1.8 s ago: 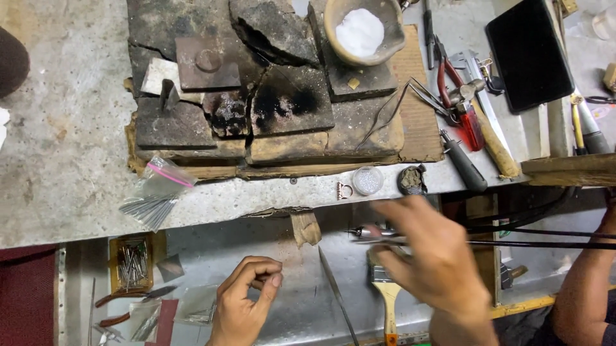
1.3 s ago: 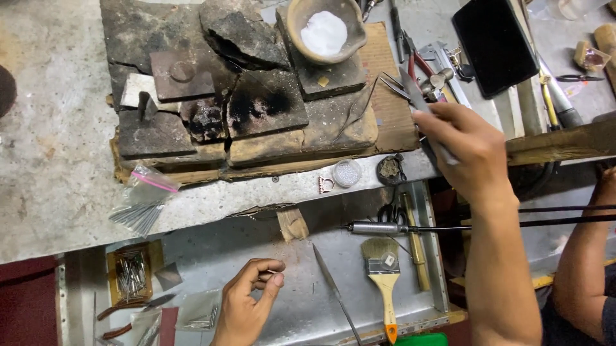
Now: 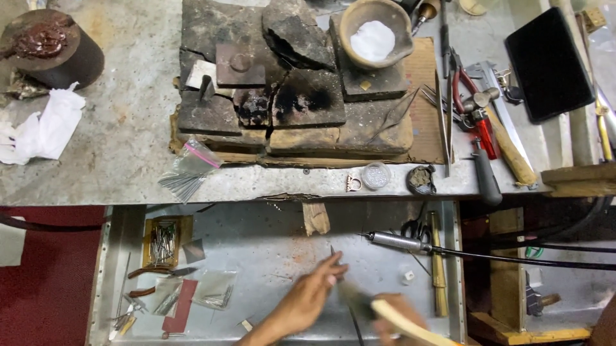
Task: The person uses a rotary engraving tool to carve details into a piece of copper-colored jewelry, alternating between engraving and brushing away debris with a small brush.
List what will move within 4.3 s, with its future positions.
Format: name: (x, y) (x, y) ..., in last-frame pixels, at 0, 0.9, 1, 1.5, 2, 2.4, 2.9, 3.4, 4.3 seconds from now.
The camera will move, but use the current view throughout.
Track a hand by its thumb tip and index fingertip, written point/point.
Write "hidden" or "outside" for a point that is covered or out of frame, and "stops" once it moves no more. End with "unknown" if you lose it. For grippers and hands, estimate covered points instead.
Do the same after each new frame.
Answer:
paintbrush with orange-tipped wooden handle: (387, 312) (343, 296) (369, 288) (371, 268) stops
left hand: (333, 278)/(339, 252) (322, 282)/(326, 266) (315, 280)/(316, 258) (317, 277)/(320, 262) (304, 272)/(308, 256) (300, 272)/(305, 257) (300, 273)/(305, 257) (296, 272)/(300, 257) (306, 276)/(309, 258)
right hand: (377, 322)/(376, 299) (345, 294)/(342, 278) (384, 290)/(367, 271) (367, 233)/(370, 219) (339, 193)/(332, 178) (370, 167)/(375, 162) (413, 158)/(418, 153) (483, 175)/(488, 175) (414, 234)/(426, 207)

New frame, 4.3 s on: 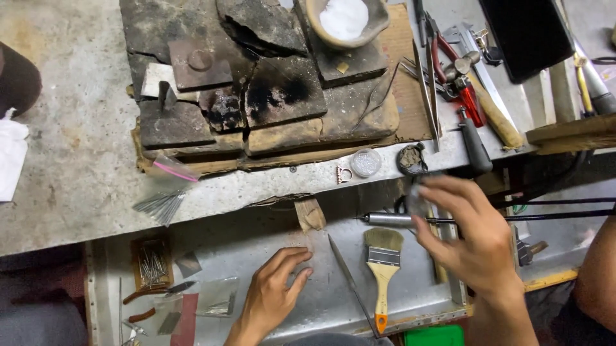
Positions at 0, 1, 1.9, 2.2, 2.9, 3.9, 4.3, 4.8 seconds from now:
copper lettered ring: (343, 175) (343, 175) (343, 175) (343, 175) (343, 175) (332, 257) (306, 267) (312, 262)
paintbrush with orange-tipped wooden handle: (383, 272) (383, 272) (383, 272) (383, 272) (383, 272) (383, 272) (383, 281) (399, 292)
small round clear container: (365, 163) (322, 281) (320, 289) (317, 287) (322, 280) (406, 97) stops
clear round lid: (416, 200) (320, 278) (319, 287) (318, 285) (322, 278) (407, 95) stops
left hand: (310, 273)/(311, 254) (316, 285)/(327, 257) (311, 296)/(323, 271) (311, 296)/(321, 267) (311, 293)/(322, 251) (310, 284)/(306, 252) (307, 271)/(306, 260) (310, 267)/(308, 256)
right hand: (413, 218)/(423, 189) (319, 303)/(321, 272) (320, 325)/(310, 267) (317, 308)/(313, 273) (322, 298)/(324, 273) (336, 271)/(339, 261) (415, 280)/(370, 257) (375, 296)/(389, 276)

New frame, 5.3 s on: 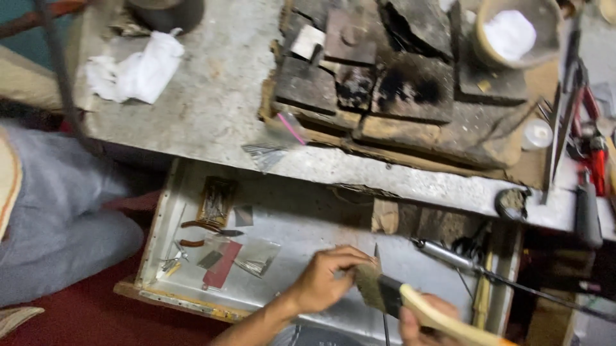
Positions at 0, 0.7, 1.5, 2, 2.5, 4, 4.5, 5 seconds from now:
copper lettered ring: (328, 221) (268, 157) (346, 236) (350, 241) (353, 241) stops
paintbrush with orange-tipped wooden handle: (419, 304) (430, 306) (441, 274) stops
pink-zip bag of burs: (274, 142) (281, 156) (374, 266) (378, 265) (382, 272) stops
left hand: (361, 273)/(373, 265) (271, 169)/(265, 160) (359, 276)/(351, 241) (363, 285)/(354, 246) (363, 282)/(359, 246) (363, 284)/(354, 242) (366, 293)/(354, 240) (368, 290)/(353, 241)
right hand: (405, 310)/(417, 297) (439, 319)/(430, 304) (391, 270)/(388, 269) (388, 289)/(396, 265) (391, 295)/(400, 266) (386, 303)/(397, 271) (383, 303)/(399, 271) (374, 298)/(389, 267)

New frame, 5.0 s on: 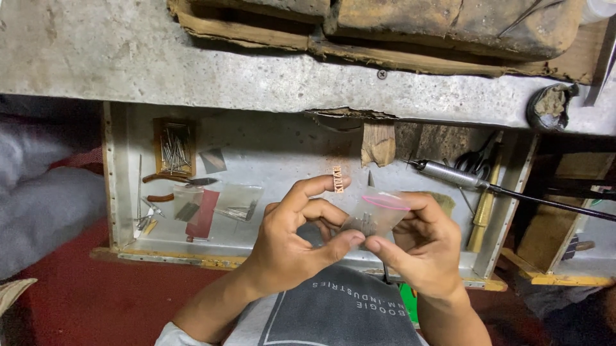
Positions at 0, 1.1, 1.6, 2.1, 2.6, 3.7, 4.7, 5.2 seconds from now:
copper lettered ring: (338, 179) (327, 172) (332, 172) (327, 171) (322, 164) (320, 165) (328, 167) (327, 165)
pink-zip bag of burs: (374, 216) (371, 214) (376, 217) (372, 214) (369, 215) (375, 216) (371, 217) (357, 221)
left hand: (360, 241)/(339, 184) (344, 225)/(334, 175) (357, 240)/(339, 176) (354, 236)/(334, 177) (344, 225)/(329, 165) (346, 230)/(327, 165) (357, 233)/(335, 170) (351, 230)/(333, 170)
right hand: (369, 241)/(386, 205) (378, 235)/(389, 200) (372, 242)/(392, 208) (374, 235)/(390, 200) (376, 233)/(392, 198) (377, 235)/(396, 203) (380, 234)/(414, 194) (393, 229)/(381, 210)

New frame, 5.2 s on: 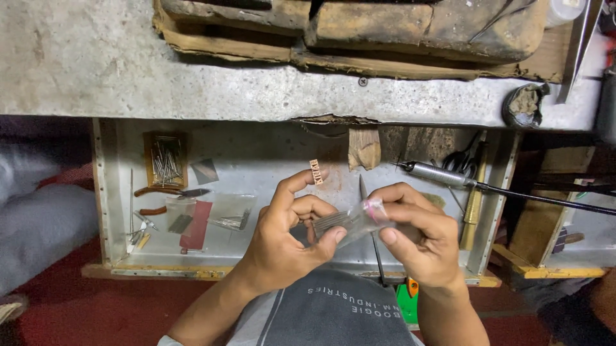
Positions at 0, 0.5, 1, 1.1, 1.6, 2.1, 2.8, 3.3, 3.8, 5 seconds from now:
copper lettered ring: (316, 172) (328, 178) (331, 185) (328, 184) (324, 201) (220, 69) (349, 217) (321, 203) (325, 209) (379, 262)
pink-zip bag of burs: (348, 225) (351, 231) (341, 237) (339, 235) (327, 233) (252, 71) (248, 85) stops
silver rotary tool handpiece: (438, 174) (438, 174) (438, 174) (438, 174) (438, 174) (438, 174) (438, 174) (449, 194) (486, 241) (357, 213)
chuck key with dark grey handle: hidden (615, 104) (615, 104) (615, 104) (615, 104) (615, 104) (615, 104) (615, 104) (615, 104) (486, 228)
thin steel bur: hidden hidden hidden hidden hidden (412, 230) (360, 216) (329, 207) hidden hidden
thin steel bur: (393, 163) (393, 163) (393, 163) (393, 163) (393, 163) (393, 163) hidden hidden (453, 218) hidden
left hand: (342, 234)/(321, 176) (346, 236)/(330, 181) (344, 238)/(336, 190) (341, 238)/(331, 188) (326, 246)/(328, 204) (253, 79)/(209, 69) (344, 230)/(348, 217) (325, 212)/(320, 212) (328, 217)/(325, 217) (379, 267)/(378, 258)
right hand: (382, 231)/(370, 213) (386, 225)/(372, 224) (355, 243)/(354, 230) (354, 238)/(355, 229) (386, 234)/(388, 234) (421, 226)/(434, 197) (365, 219)/(365, 214) (457, 209)/(462, 195) (483, 259)/(502, 258) (468, 248)/(480, 217)

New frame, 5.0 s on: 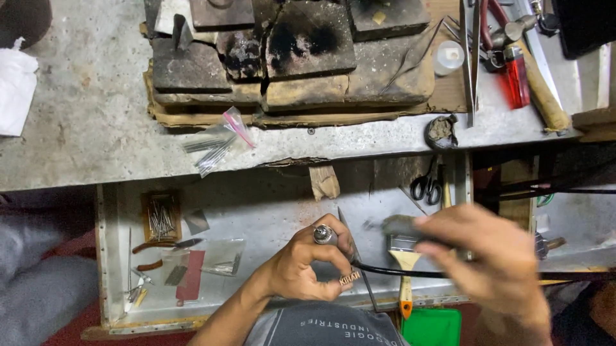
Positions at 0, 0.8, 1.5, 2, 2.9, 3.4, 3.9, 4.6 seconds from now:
copper lettered ring: (349, 278) (366, 330) (360, 303) (380, 300) (367, 283) (340, 255) (309, 223) (314, 256)
silver rotary tool handpiece: (325, 236) (357, 273) (339, 252) (357, 258) (337, 247) (350, 248) (360, 250) (312, 277)
chuck key with dark grey handle: (424, 231) (421, 265) (383, 251) (387, 264) (379, 187) (395, 258) (408, 261) (382, 290)
left hand: (351, 283)/(348, 273) (362, 329)/(367, 324) (358, 303)/(358, 298) (377, 305)/(378, 289) (363, 288)/(363, 280) (332, 272)/(328, 268) (318, 233)/(313, 227) (330, 288)/(331, 249)
right hand: (416, 251)/(418, 222) (417, 275)/(415, 253) (400, 264)/(394, 248) (351, 250)/(360, 245) (379, 167)/(384, 137) (361, 262)/(378, 265) (373, 262)/(388, 268) (346, 290)/(367, 291)

